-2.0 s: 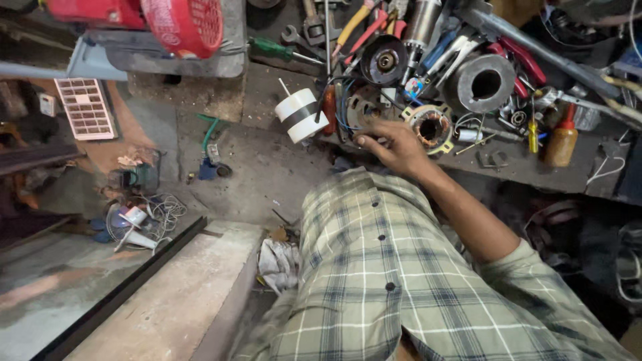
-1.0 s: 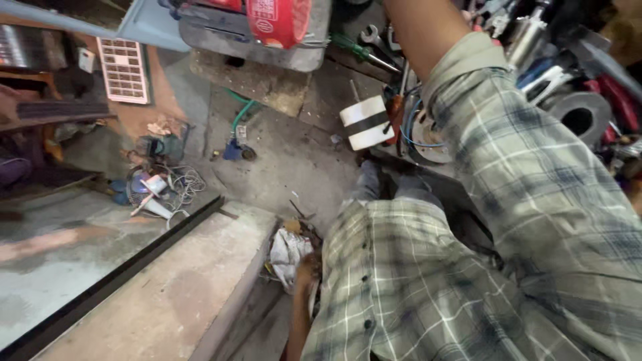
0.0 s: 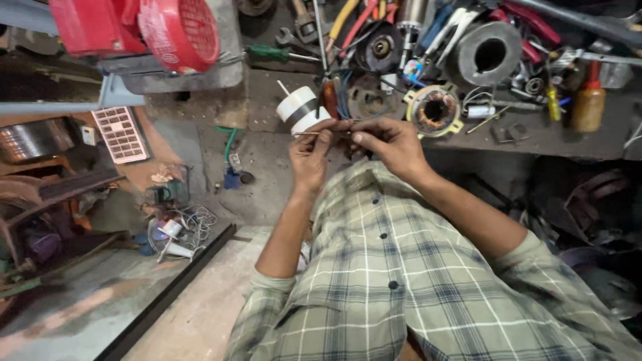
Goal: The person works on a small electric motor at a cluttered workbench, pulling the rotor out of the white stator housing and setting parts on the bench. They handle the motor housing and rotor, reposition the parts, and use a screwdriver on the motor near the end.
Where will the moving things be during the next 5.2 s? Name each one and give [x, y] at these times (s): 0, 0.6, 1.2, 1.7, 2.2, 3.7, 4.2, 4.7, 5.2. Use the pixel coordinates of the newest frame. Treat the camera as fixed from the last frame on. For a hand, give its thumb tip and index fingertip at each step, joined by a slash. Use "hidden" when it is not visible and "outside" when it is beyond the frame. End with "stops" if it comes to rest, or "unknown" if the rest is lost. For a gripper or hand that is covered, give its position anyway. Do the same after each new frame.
white motor with black band: [302, 111] [302, 111] [302, 111] [302, 111] [302, 111] [302, 111] [223, 139] [221, 144] [213, 151]
long thin metal bolt: [321, 132] [313, 136] [305, 139] [313, 140] [312, 134] [206, 94] [216, 136] [213, 136] [206, 136]
left hand: [329, 133]/[337, 121] [309, 136]/[313, 131] [315, 138]/[316, 128] [323, 143]/[321, 132] [319, 128]/[319, 125] [209, 90]/[198, 84] [214, 133]/[214, 132] [222, 127]/[226, 128] [208, 130]/[216, 133]
right hand: [360, 135]/[355, 130] [343, 138]/[341, 134] [348, 134]/[343, 128] [355, 133]/[350, 129] [354, 141]/[352, 136] [266, 153]/[264, 144] [254, 144]/[249, 136] [248, 129]/[244, 123] [243, 138]/[239, 130]

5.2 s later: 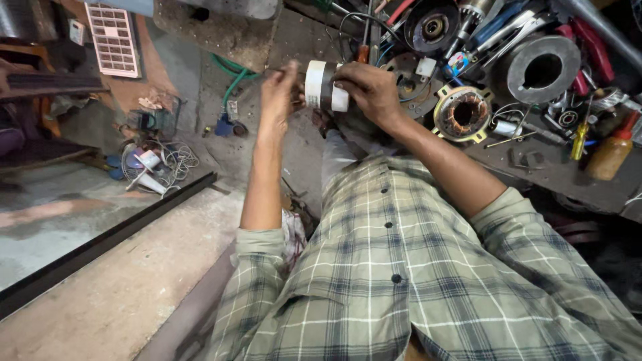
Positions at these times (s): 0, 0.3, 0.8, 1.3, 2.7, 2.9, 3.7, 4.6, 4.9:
white motor with black band: [327, 86] [323, 85] [323, 86] [325, 84] [319, 86] [318, 85] [291, 77] [302, 77] [291, 96]
left hand: [293, 65]/[295, 71] [270, 62]/[263, 48] [265, 71]/[266, 65] [270, 58]/[276, 56] [347, 99]/[293, 73] [342, 98]/[294, 73] [319, 91]/[267, 64] [330, 111]/[261, 65] [320, 131]/[238, 104]
right hand: [338, 84]/[338, 74] [336, 86]/[336, 76] [335, 86]/[335, 76] [338, 83]/[337, 73] [382, 104]/[381, 97] [392, 122]/[393, 113] [516, 157]/[522, 154] [338, 126]/[340, 106] [332, 135]/[328, 125]

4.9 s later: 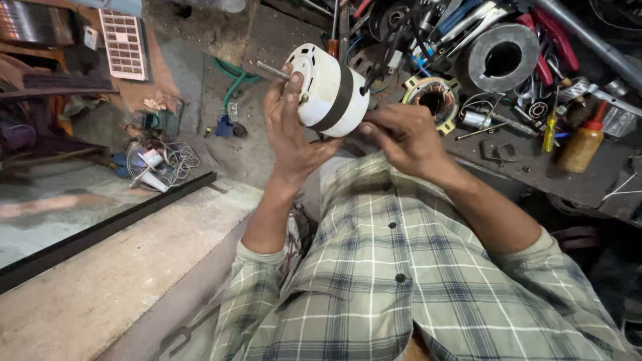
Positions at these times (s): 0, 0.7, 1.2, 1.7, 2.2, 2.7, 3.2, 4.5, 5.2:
white motor with black band: [329, 92] [298, 103] [303, 88] [356, 101] [346, 108] [342, 109] [341, 110] [320, 112] [312, 123]
amber oil bottle with red nozzle: [582, 146] [582, 146] [530, 151] [436, 156] [404, 140] [395, 143] [392, 145] [530, 197] [508, 189]
left hand: [356, 123]/[294, 92] [318, 132]/[267, 92] [316, 121]/[276, 63] [356, 131]/[350, 60] [344, 139]/[339, 72] [342, 140]/[336, 72] [341, 140]/[335, 74] [327, 142]/[314, 71] [318, 152]/[305, 84]
right hand: [366, 128]/[363, 119] [353, 146]/[352, 139] [515, 159]/[547, 149] [437, 148]/[431, 130] [419, 141]/[401, 122] [416, 150]/[397, 132] [415, 150]/[397, 134] [512, 205]/[552, 210] [441, 185]/[452, 180]

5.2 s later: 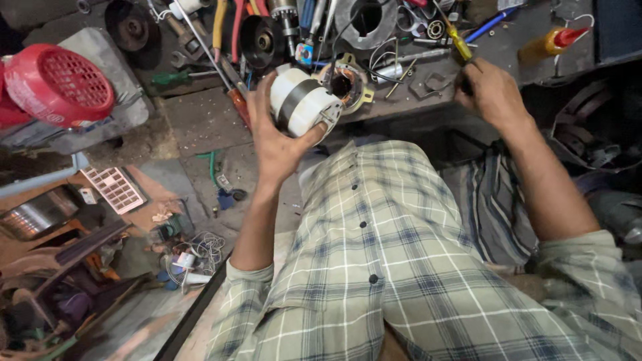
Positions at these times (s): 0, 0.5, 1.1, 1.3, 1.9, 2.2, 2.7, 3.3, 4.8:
white motor with black band: [302, 104] [298, 110] [295, 115] [296, 115] [291, 114] [283, 114] [267, 110] [267, 109] [263, 102]
left hand: [324, 127]/[274, 73] [318, 130]/[267, 80] [315, 130]/[268, 84] [315, 129]/[271, 87] [312, 124]/[264, 89] [305, 121]/[252, 93] [293, 116]/[232, 95] [293, 117]/[230, 93] [289, 116]/[223, 89]
right hand: [461, 93]/[468, 81] [383, 108]/[383, 102] [325, 122]/[318, 113] [324, 118]/[316, 110] [318, 115]/[308, 107] [313, 115]/[305, 105] [301, 110]/[305, 100] [305, 111]/[312, 103] [304, 110]/[310, 106]

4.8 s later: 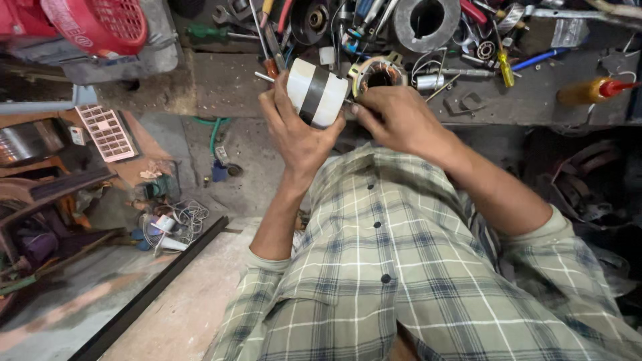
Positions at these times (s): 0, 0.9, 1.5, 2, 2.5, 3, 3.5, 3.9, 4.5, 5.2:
white motor with black band: [316, 93] [314, 98] [280, 104] [264, 131] [263, 135] [298, 124] [305, 126] [298, 129] [306, 114] [303, 103]
left hand: [336, 113]/[284, 72] [337, 116]/[279, 78] [307, 117]/[239, 85] [295, 151]/[226, 114] [292, 148]/[220, 117] [333, 132]/[257, 109] [336, 133]/[265, 112] [330, 140]/[256, 117] [336, 126]/[261, 97] [337, 117]/[256, 84]
right hand: [354, 111]/[360, 108] [352, 98]/[351, 118] [330, 118]/[334, 106] [310, 147]/[322, 141] [309, 147]/[316, 139] [349, 137]/[358, 123] [357, 139]/[359, 123] [351, 122]/[353, 129] [359, 125]/[362, 112] [350, 98]/[353, 111]

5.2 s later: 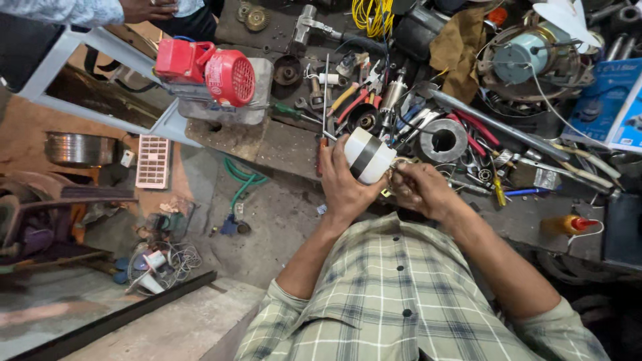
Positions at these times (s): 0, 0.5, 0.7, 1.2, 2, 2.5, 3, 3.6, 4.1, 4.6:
white motor with black band: [368, 156] [366, 154] [364, 156] [364, 156] [361, 158] [363, 163] [364, 162] [363, 164] [367, 159] [363, 139]
left hand: [387, 174]/[345, 135] [382, 174]/[345, 130] [379, 174]/[343, 133] [380, 176]/[343, 133] [376, 176]/[340, 135] [375, 183]/[340, 140] [379, 183]/[345, 139] [378, 181]/[343, 139] [385, 182]/[347, 136] [380, 159]/[343, 116]
right hand: [396, 168]/[395, 178] [392, 165]/[386, 181] [391, 175]/[395, 177] [389, 169]/[385, 184] [386, 174]/[389, 175] [385, 174]/[383, 189] [387, 176]/[384, 185] [390, 186]/[394, 177] [394, 171]/[396, 173] [392, 165]/[399, 158]

